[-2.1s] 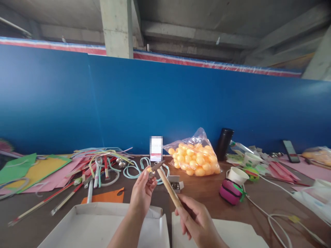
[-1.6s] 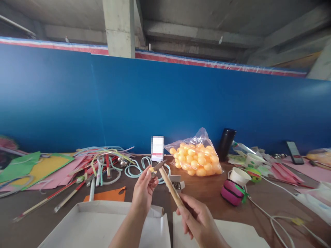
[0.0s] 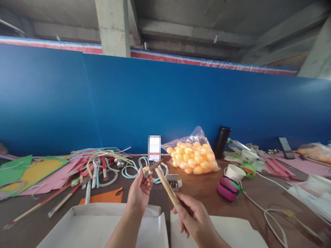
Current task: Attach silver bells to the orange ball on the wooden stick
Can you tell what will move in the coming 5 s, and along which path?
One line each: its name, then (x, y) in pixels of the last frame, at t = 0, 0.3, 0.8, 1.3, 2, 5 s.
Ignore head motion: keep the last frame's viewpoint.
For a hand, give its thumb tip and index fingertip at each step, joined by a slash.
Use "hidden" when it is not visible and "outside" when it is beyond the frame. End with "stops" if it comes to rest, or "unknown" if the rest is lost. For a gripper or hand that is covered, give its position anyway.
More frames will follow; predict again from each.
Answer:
small wooden-handled hammer: (172, 196) (172, 196) (172, 195) (175, 194) (182, 192) hidden
right hand: (177, 204)/(171, 193) (178, 203)/(172, 193) (177, 204)/(171, 194) (179, 203)/(172, 192) (183, 196)/(178, 187) unknown

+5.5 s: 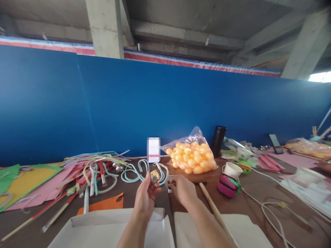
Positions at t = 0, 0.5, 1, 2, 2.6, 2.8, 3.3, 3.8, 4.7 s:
right hand: (172, 184)/(171, 186) (173, 183)/(171, 185) (175, 183)/(173, 184) (175, 183)/(173, 187) (177, 180)/(176, 183) (178, 183)/(176, 184) (174, 182)/(174, 184) (170, 176)/(171, 177) (175, 175)/(177, 176)

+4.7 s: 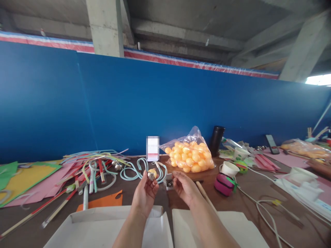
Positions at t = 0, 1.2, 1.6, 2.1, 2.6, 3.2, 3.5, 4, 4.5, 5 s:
orange ball with silver bells: (152, 174) (159, 177) (160, 178) stops
small silver bell piece: (173, 174) (164, 176) (163, 176) (164, 178) (164, 178) (164, 178) (164, 178) (164, 178) hidden hidden
left hand: (147, 173)/(152, 171) (156, 177)/(157, 170) (158, 178)/(160, 172) (159, 177)/(161, 174) (160, 177)/(162, 176) (160, 176)/(163, 177) (160, 176)/(163, 177) (161, 177)/(164, 176) (162, 178)/(166, 177) (159, 176)/(162, 174)
right hand: (173, 173)/(175, 174) (166, 175)/(164, 176) (166, 177)/(165, 177) (166, 177)/(166, 179) (167, 178)/(167, 180) (167, 178)/(167, 180) (166, 178)/(168, 181) (166, 178)/(168, 181) (165, 178)/(168, 182) (172, 175)/(172, 179)

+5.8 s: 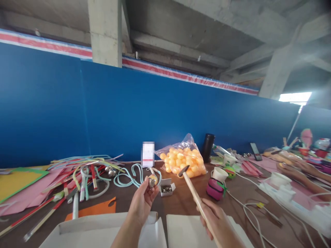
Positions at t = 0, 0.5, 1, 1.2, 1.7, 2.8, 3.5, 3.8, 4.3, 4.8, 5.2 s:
small wooden-handled hammer: (199, 202) (172, 189) (173, 192) (172, 196) (172, 195) (171, 197) (173, 196) (171, 199) (173, 197) stops
orange ball with silver bells: (153, 180) (146, 178) stops
left hand: (149, 180)/(152, 179) (142, 179)/(144, 175) (143, 179)/(145, 177) stops
right hand: (199, 200)/(194, 203) (175, 202)/(170, 199) (175, 206)/(169, 199) (174, 208)/(168, 201) (175, 208)/(169, 199) (174, 208)/(169, 200) (175, 206)/(170, 199) (174, 210)/(168, 201) stops

